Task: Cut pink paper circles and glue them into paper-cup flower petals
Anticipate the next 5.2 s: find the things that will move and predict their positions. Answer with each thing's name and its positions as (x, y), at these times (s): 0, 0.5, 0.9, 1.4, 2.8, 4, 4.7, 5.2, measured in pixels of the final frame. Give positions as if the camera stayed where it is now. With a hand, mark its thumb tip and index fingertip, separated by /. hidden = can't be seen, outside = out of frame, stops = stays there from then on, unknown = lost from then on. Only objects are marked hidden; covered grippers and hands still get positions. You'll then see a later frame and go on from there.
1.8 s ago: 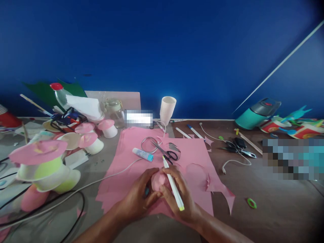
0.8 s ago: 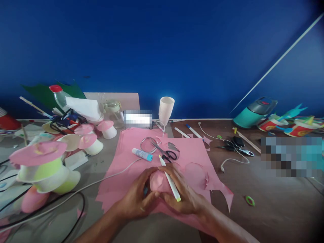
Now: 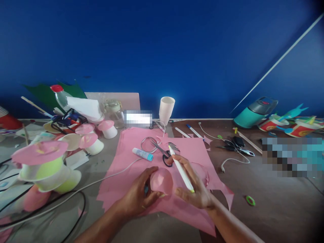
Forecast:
white marker with yellow end: (182, 169) (186, 175) (189, 180) (188, 192) (192, 186) (186, 189) (186, 187) (188, 187)
paper cup with pink paper top: (161, 183) (161, 183) (161, 184) (157, 176) stops
small blue cap: (146, 190) (146, 190) (146, 190) (143, 184) stops
left hand: (161, 192)/(157, 170) (162, 192)/(158, 171) (161, 192)/(159, 172) (158, 183)/(154, 165) stops
right hand: (175, 190)/(173, 159) (178, 202)/(174, 160) (176, 180)/(173, 169) (180, 193)/(169, 184) (183, 184)/(175, 184) (177, 188)/(169, 184) (178, 187)/(170, 183) (181, 187)/(173, 184)

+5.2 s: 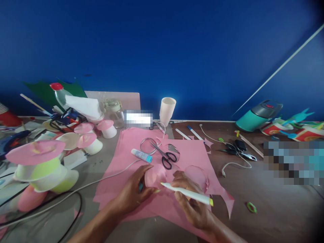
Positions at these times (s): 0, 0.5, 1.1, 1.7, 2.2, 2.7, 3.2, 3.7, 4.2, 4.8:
right hand: (179, 192)/(171, 189) (180, 188)/(172, 183) (178, 187)/(171, 182) (179, 188)/(172, 184) (180, 186)/(173, 184) (181, 189)/(175, 189) (179, 191)/(173, 191) stops

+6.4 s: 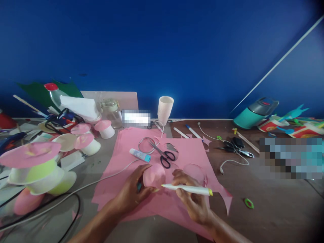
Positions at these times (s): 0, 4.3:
white marker with yellow end: (187, 189) (182, 175)
paper cup with pink paper top: (154, 178) (103, 147)
white and yellow paper cup: (35, 171) (41, 157)
pink paper circle with yellow marks: (31, 154) outside
left hand: (153, 185)/(151, 166) (32, 161)/(21, 150)
right hand: (179, 187)/(174, 188) (174, 173)/(171, 164)

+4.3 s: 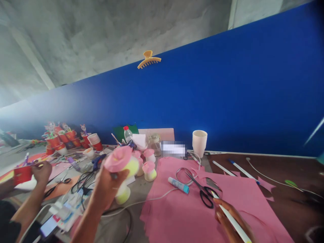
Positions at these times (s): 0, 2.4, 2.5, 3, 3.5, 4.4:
white marker with yellow end: (230, 219) (236, 218) (238, 217) (239, 219) (239, 207) (234, 205)
white and yellow paper cup: (129, 167) (209, 238) (208, 237) (210, 231) (204, 213) (210, 222)
pink paper circle with yellow marks: (118, 159) (220, 215) (219, 215) (216, 211) (205, 205) (214, 217)
left hand: (127, 167)/(122, 161) (206, 218)/outside (206, 217)/outside (208, 217)/(221, 224) (205, 215)/(199, 198) (209, 238)/(205, 200)
right hand: (218, 210)/(215, 201) (224, 216)/(219, 200) (223, 215)/(219, 201) (227, 215)/(221, 200) (232, 217)/(226, 192) (223, 204)/(222, 195)

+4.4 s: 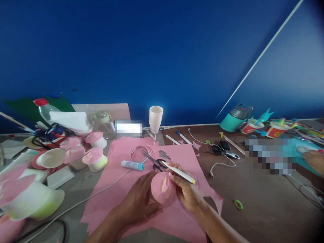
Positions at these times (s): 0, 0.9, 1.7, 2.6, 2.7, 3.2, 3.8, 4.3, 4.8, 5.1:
white marker with yellow end: (179, 173) (176, 177) (175, 180) (179, 173) (178, 173) (187, 170) (179, 189) (174, 186) (168, 186) (168, 186)
white and yellow paper cup: (160, 194) (162, 208) (161, 211) (163, 213) (163, 215) (158, 194) (137, 163) (124, 156) (123, 151) (123, 153)
pink paper circle with yellow marks: (163, 188) (161, 196) (160, 198) (168, 196) (169, 196) (168, 184) (166, 178) (156, 190) (155, 193) (155, 194)
small blue cap: hidden hidden hidden (145, 203) (146, 204) (138, 191) (130, 178) (120, 169) (117, 167) (128, 172)
left hand: (159, 205)/(157, 174) (160, 195)/(159, 201) (161, 207)/(162, 208) (161, 228)/(163, 182) (163, 230)/(165, 184) (159, 203)/(162, 184) (140, 171)/(134, 162) (128, 161)/(121, 155) (125, 160)/(118, 151) (134, 166)/(137, 165)
right hand: (171, 176)/(171, 167) (167, 183)/(166, 172) (165, 184)/(164, 173) (172, 179)/(170, 168) (172, 178)/(170, 168) (178, 173)/(178, 164) (171, 187)/(165, 181) (166, 186)/(161, 177) (163, 183)/(158, 176) (163, 182)/(158, 175)

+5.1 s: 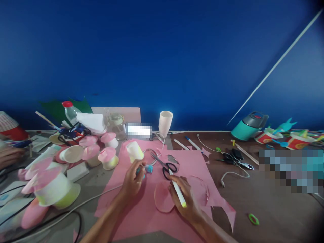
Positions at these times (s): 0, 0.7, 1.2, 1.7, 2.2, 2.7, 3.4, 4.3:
white marker with yellow end: (177, 189) (182, 213) (176, 206) (183, 186) (180, 181) (172, 183) (169, 189) (165, 191)
white and yellow paper cup: (135, 152) (135, 152) (135, 152) (135, 152) (135, 152) (133, 150) (138, 144) (138, 144)
pink paper circle with yellow marks: (164, 196) (165, 192) (163, 189) stops
blue and white glue stick: (145, 169) (147, 178) (148, 176) (145, 168) (145, 168) (144, 168) (144, 168) (142, 164)
left hand: (144, 167)/(147, 166) (150, 176)/(150, 170) (150, 175)/(151, 171) (144, 174)/(146, 173) (138, 172)/(142, 169) (140, 175)/(146, 166) (136, 175)/(140, 165) (136, 168)/(136, 163)
right hand: (172, 185)/(168, 177) (179, 209)/(174, 199) (174, 206)/(170, 199) (177, 189)/(175, 176) (174, 187)/(174, 172) (167, 195)/(166, 177) (166, 206)/(164, 182) (163, 207)/(158, 185)

